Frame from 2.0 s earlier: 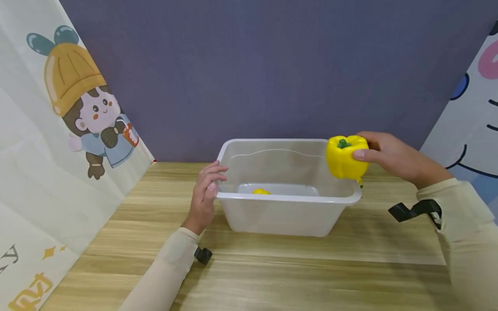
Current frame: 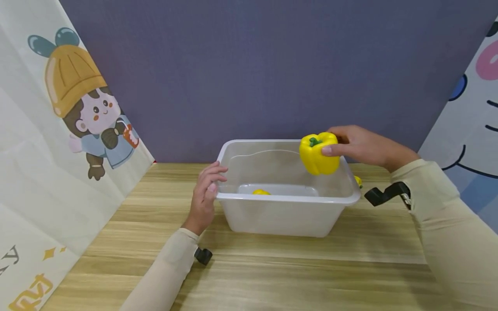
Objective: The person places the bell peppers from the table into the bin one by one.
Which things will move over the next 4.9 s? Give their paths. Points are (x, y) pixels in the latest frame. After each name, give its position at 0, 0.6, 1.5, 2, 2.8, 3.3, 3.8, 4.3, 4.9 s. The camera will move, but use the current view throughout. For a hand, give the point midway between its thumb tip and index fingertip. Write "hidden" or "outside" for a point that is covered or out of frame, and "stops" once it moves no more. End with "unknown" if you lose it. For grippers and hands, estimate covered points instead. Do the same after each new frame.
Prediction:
yellow bell pepper: (320, 154) (310, 152) (303, 147) (298, 150) (284, 157) (289, 149) (289, 144) (291, 139) (287, 142)
left hand: (221, 183) (221, 183) (223, 181) (220, 184) (214, 188) (222, 182) (225, 178) (230, 175) (230, 175)
right hand: (324, 148) (314, 146) (306, 143) (303, 145) (293, 153) (292, 146) (291, 144) (290, 140) (286, 143)

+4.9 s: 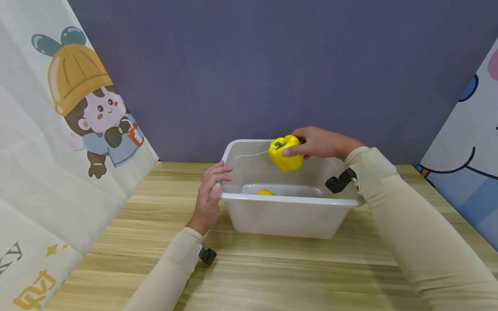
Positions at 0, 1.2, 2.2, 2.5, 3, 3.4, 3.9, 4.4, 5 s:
yellow bell pepper: (286, 154) (282, 160) (291, 153) (293, 153) (291, 157) (291, 219) stops
left hand: (227, 183) (225, 185) (234, 178) (235, 178) (232, 181) (211, 197) (202, 201) (213, 195) (207, 199)
right hand: (288, 151) (285, 157) (289, 153) (290, 153) (288, 156) (278, 169) (275, 174) (283, 161) (286, 163)

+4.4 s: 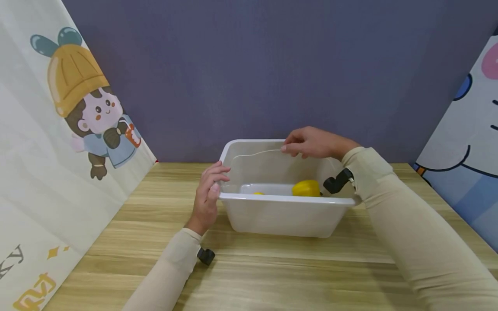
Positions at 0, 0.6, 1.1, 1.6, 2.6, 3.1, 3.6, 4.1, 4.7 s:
right hand: (286, 149) (289, 150) (298, 148) (309, 143) (327, 147) (336, 147) (347, 149) (356, 158) (361, 168)

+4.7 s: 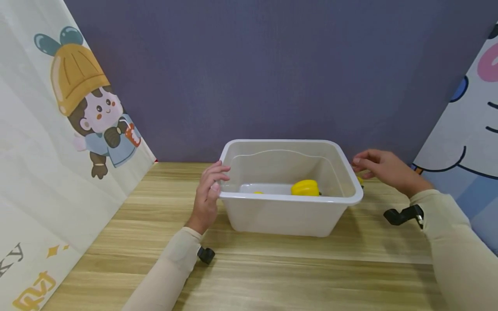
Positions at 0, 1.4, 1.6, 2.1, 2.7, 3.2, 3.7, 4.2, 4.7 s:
right hand: (358, 160) (370, 174) (370, 175) (370, 177) (370, 179) (369, 180) (368, 180) (364, 182) (363, 184)

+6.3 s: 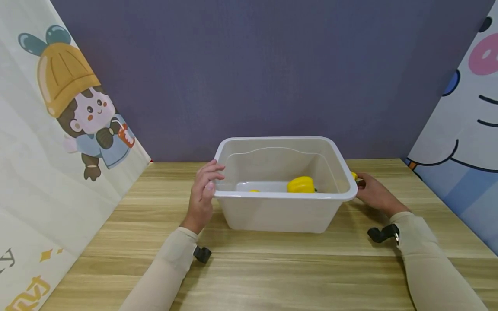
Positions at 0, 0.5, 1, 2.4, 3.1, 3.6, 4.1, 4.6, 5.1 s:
right hand: (354, 182) (354, 181) (354, 182) (356, 178) (356, 177) (357, 176) (358, 176) stops

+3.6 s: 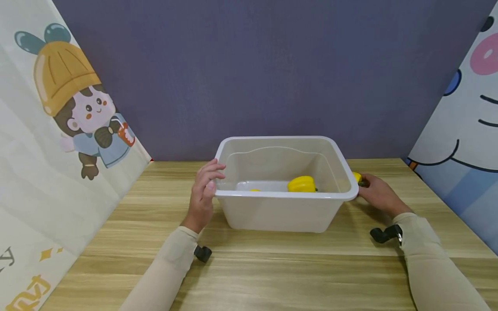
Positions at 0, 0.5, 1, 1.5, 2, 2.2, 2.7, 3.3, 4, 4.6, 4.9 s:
right hand: (358, 182) (360, 181) (361, 180) (363, 179) (362, 176) (362, 175) (363, 175) (368, 183) (368, 181) (372, 179) (372, 177)

